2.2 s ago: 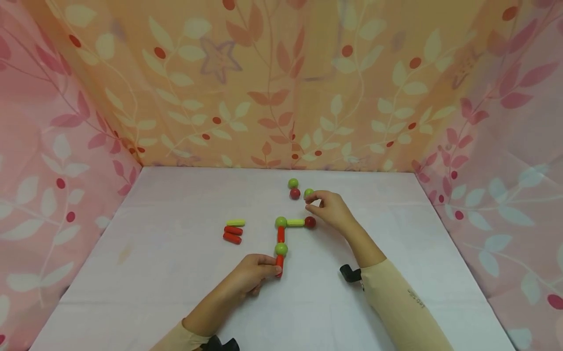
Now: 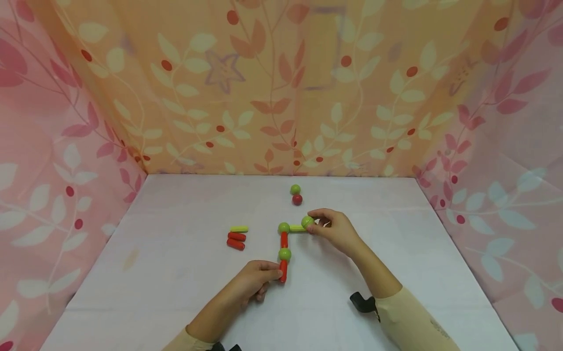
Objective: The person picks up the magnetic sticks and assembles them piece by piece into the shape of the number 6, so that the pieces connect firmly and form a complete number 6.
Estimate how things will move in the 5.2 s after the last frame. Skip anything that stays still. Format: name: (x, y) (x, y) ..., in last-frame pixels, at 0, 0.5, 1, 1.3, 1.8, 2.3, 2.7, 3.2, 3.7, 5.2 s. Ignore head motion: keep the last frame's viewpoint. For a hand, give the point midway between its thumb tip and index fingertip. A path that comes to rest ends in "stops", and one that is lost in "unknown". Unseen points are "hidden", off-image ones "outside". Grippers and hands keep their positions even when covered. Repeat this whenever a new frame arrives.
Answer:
green magnetic ball: (307, 222) (296, 252) (289, 265) (287, 267) (283, 272) (280, 273) (279, 273) (272, 280) stops
magnetic stick and ball assembly: (285, 249) (283, 245) (282, 239) (283, 236) (284, 235) (283, 236) (284, 237) (283, 239) (283, 239) (279, 246)
left hand: (282, 274) (281, 270) (278, 262) (278, 259) (279, 259) (280, 260) (280, 260) (279, 262) (277, 262) (272, 266)
right hand: (306, 223) (294, 254) (287, 268) (287, 270) (282, 274) (281, 273) (283, 268) (300, 238) (284, 229) (241, 229)

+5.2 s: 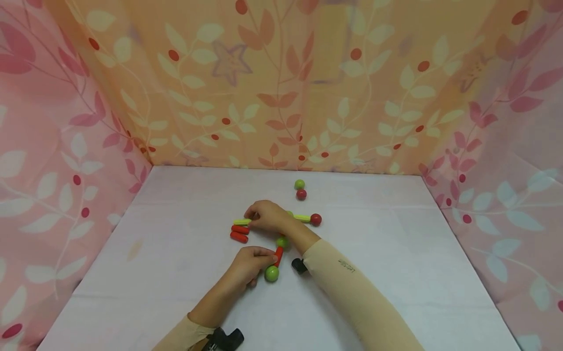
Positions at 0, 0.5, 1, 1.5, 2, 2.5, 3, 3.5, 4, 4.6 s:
yellow-green magnetic stick: (243, 222) (248, 216) (272, 211) (302, 231) (303, 243) stops
right hand: (245, 223) (251, 217) (276, 214) (305, 235) (306, 246) (304, 248) (302, 249) (303, 247) (293, 250) (299, 247)

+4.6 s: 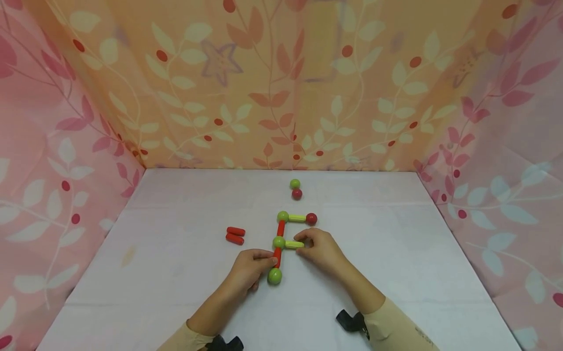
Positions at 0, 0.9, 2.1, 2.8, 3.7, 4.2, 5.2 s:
red magnetic stick: (236, 231) (236, 231) (236, 232) (246, 229) (294, 265) (296, 274) (294, 277)
left hand: (275, 260) (272, 260) (227, 231) (238, 231) (287, 265) (291, 266) (280, 281)

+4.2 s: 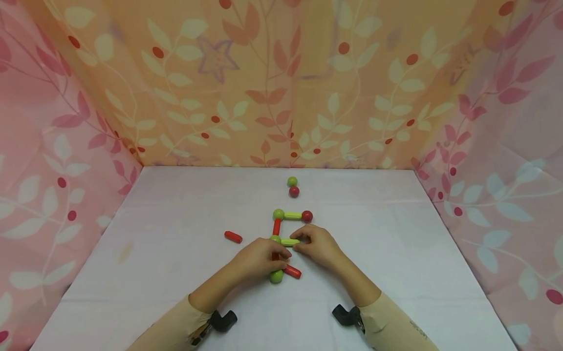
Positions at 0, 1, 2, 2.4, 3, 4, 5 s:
green magnetic ball: (276, 277) (275, 274) (273, 266) (271, 264) (270, 267) (272, 269) (272, 271)
left hand: (287, 263) (277, 278) (271, 269) (269, 267) (268, 269) (271, 273) (271, 275)
right hand: (292, 244) (292, 245) (287, 266) (286, 279) (288, 276) (287, 277) (294, 234)

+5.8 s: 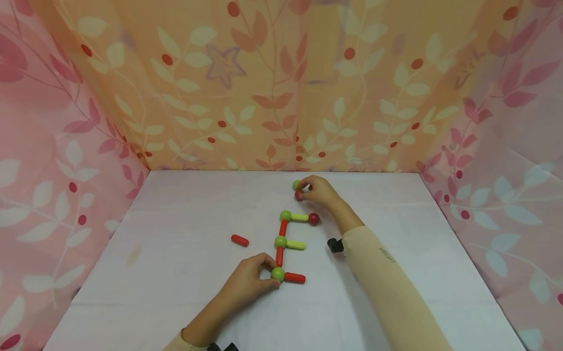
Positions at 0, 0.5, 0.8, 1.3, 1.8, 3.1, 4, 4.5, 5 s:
red magnetic ball: (299, 196) (299, 195) (300, 193) (306, 200) (315, 225) (319, 233) (313, 239) stops
left hand: (277, 277) (277, 277) (277, 278) (277, 278) (277, 278) (294, 248) stops
right hand: (298, 192) (296, 195) (297, 194) (304, 201) (313, 227) (315, 233) (310, 241) stops

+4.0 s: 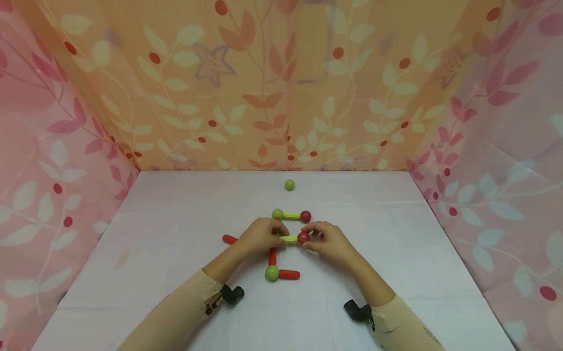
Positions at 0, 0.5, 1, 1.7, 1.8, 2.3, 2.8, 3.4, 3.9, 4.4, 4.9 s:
red magnetic stick: (230, 240) (230, 240) (230, 240) (230, 240) (230, 240) (230, 240) (230, 240) (231, 240) (246, 236) (289, 251) (294, 259)
left hand: (286, 243) (286, 244) (287, 244) (287, 243) (286, 243) (274, 236) (226, 238) (227, 242) (242, 239) (284, 254) (290, 262)

